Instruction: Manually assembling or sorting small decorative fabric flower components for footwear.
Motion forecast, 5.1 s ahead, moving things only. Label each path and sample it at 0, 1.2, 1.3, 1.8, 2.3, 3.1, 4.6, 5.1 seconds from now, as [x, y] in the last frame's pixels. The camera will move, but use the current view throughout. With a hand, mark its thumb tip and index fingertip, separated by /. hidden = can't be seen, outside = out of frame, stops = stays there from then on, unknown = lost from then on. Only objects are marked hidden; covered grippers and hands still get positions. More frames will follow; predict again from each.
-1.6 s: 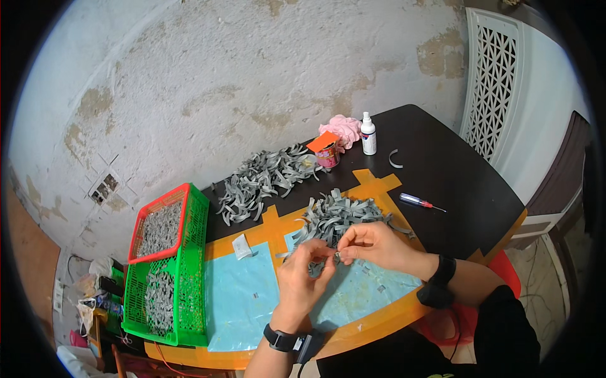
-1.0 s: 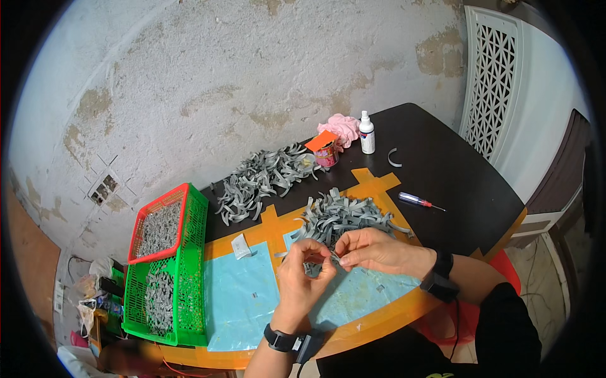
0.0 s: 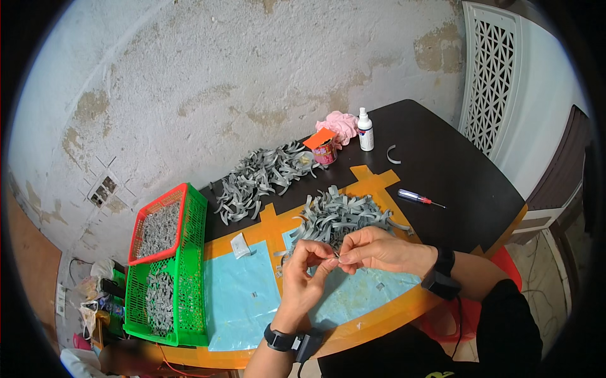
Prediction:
small gray fabric strip: [337, 257] [186, 245] hidden hidden hidden hidden hidden hidden
small gray fabric strip: hidden [366, 244] [361, 247] [350, 227] [341, 234] [339, 255] stops
left hand: [337, 260]/[325, 254] [180, 246]/[184, 246] [157, 263]/[159, 262] [289, 277]/[286, 262] [330, 261]/[325, 257] [330, 257]/[334, 248] [334, 258]/[335, 250] [333, 259]/[334, 253]
right hand: [347, 256]/[343, 258] [370, 243]/[367, 241] [370, 249]/[366, 246] [355, 228]/[355, 225] [349, 231]/[349, 228] [348, 255]/[346, 255] [352, 263]/[343, 264] [353, 263]/[351, 262]

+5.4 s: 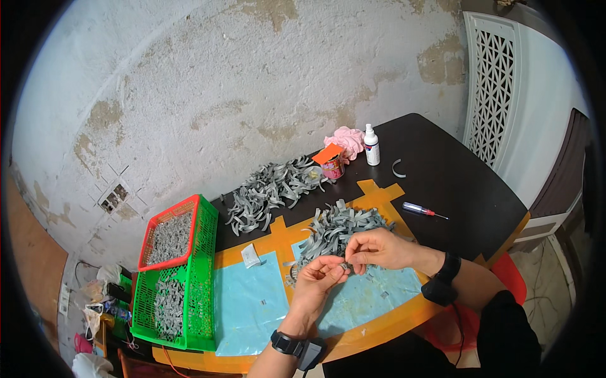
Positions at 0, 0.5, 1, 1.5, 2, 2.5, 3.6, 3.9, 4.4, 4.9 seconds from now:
left hand: [341, 268]/[341, 260] [343, 269]/[343, 262] [345, 269]/[344, 264] [345, 267]/[345, 263] [334, 263]/[333, 263] [342, 270]/[338, 259] [350, 276]/[346, 267] stops

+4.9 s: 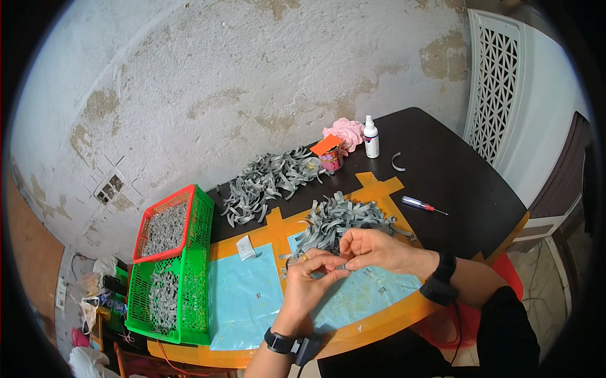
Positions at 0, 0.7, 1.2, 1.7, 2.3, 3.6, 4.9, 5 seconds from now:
left hand: [348, 272]/[345, 260] [348, 274]/[346, 264] [346, 274]/[344, 265] [342, 270]/[345, 260] [344, 270]/[343, 259] [343, 268]/[340, 255] [334, 259]/[332, 243] [336, 262]/[333, 245]

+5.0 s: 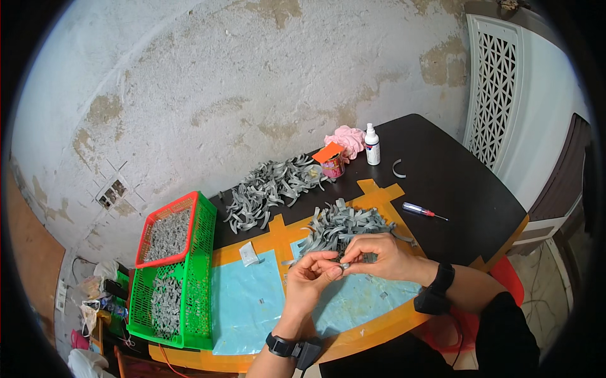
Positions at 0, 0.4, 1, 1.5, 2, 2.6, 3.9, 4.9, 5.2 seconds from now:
small gray fabric strip: [344, 266] [247, 239] hidden hidden hidden hidden hidden hidden hidden
left hand: [338, 267]/[336, 251] [246, 248]/[244, 238] [286, 259]/[281, 247] [324, 269]/[322, 264] [326, 262]/[325, 258] [340, 267]/[336, 261] [344, 271]/[340, 258] [346, 274]/[345, 262] [343, 269]/[343, 259]
right hand: [350, 270]/[348, 261] [360, 249]/[354, 246] [359, 251]/[355, 247] [353, 257]/[348, 253] [351, 258]/[343, 257] [351, 259]/[345, 257] [354, 261]/[348, 255] stops

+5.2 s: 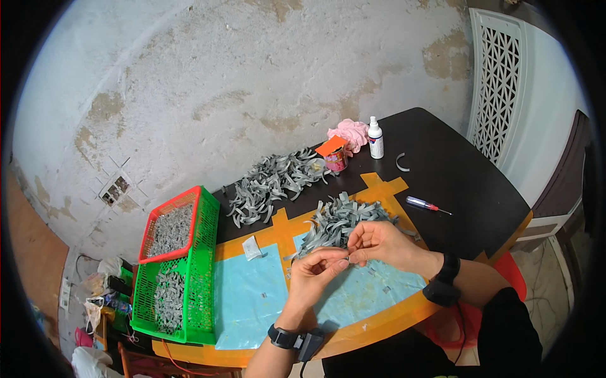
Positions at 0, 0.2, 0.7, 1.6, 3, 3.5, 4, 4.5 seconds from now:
right hand: [355, 257]/[353, 247] [355, 257]/[353, 247] [352, 260]/[352, 252] [361, 262]/[354, 261] [358, 261]/[355, 259] [358, 261]/[356, 260] [358, 262]/[357, 262] [355, 264]/[352, 258]

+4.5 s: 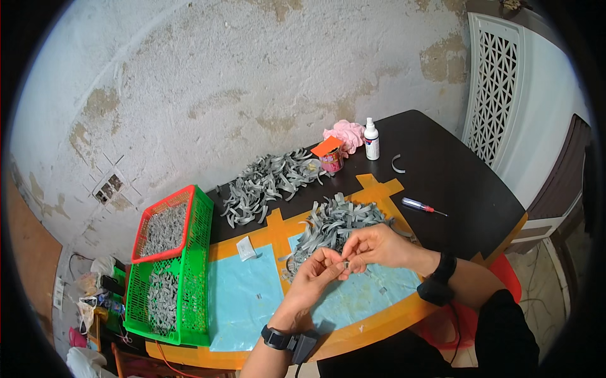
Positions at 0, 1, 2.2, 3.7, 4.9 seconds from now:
small gray fabric strip: [347, 265] [337, 256] [343, 256] [343, 252] [344, 258]

